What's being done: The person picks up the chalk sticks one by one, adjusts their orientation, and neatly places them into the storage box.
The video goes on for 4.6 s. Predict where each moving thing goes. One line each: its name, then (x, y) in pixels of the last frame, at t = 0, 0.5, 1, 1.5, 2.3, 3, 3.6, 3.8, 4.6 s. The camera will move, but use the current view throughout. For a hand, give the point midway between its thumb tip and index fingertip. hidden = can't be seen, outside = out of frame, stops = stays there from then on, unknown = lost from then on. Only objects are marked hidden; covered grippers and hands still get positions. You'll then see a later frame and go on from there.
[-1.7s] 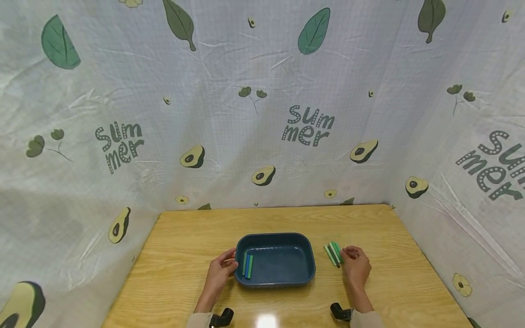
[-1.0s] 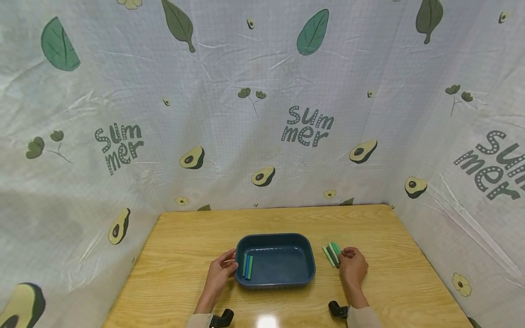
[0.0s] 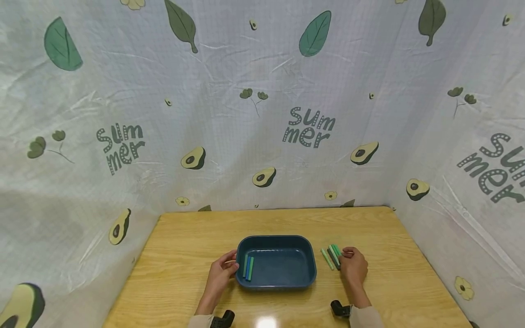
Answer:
green chalk stick: (339, 251) (343, 248) (348, 248) (344, 245) (334, 239) (312, 241) (295, 245) (289, 246) (271, 255)
right hand: (339, 253) (344, 251) (347, 247) (344, 241) (333, 234) (310, 236) (292, 241) (287, 242) (269, 251)

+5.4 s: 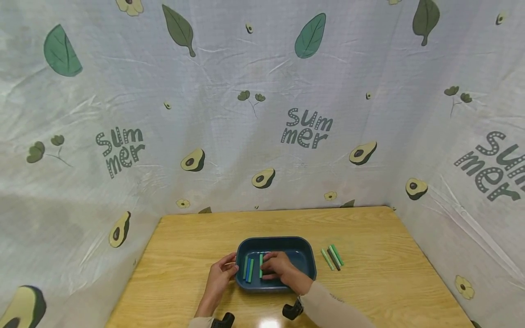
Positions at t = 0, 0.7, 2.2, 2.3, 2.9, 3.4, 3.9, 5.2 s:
right hand: (258, 264) (262, 254) (326, 241) (329, 241) (340, 245) (342, 248) (339, 251) (335, 253)

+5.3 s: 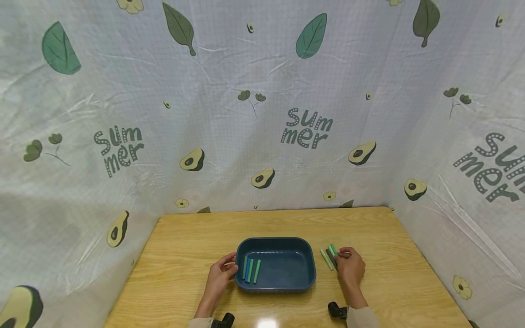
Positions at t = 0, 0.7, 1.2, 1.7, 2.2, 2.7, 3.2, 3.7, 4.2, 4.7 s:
green chalk stick: (335, 251) (339, 249) (337, 245) (331, 244) (322, 241) (309, 242) (294, 244) (278, 249) (269, 258) (267, 264)
right hand: (335, 253) (339, 249) (334, 243) (330, 238) (321, 237) (308, 237) (293, 239) (277, 245) (266, 254) (264, 261)

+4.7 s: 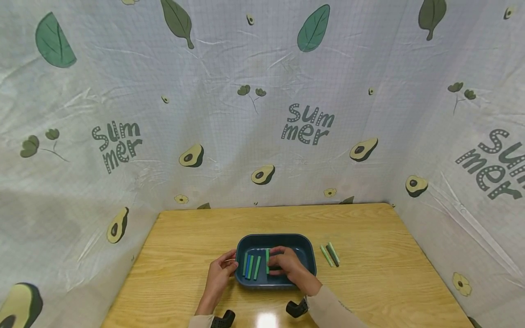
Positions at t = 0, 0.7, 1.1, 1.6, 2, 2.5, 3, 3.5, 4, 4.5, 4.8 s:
right hand: (265, 258) (263, 261) (264, 255) (271, 246) (279, 242) (293, 240) (311, 238) (322, 238) (331, 244) (337, 248) (337, 248)

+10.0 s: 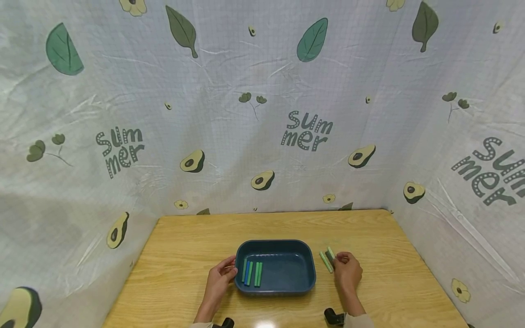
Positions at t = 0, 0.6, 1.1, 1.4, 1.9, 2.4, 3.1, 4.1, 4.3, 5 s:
pale green chalk stick: (331, 253) (331, 252) (331, 252) (331, 252) (330, 252) (331, 250) (332, 247) (333, 242) stops
right hand: (333, 257) (333, 257) (333, 256) (332, 256) (331, 256) (332, 254) (333, 252) (334, 248) stops

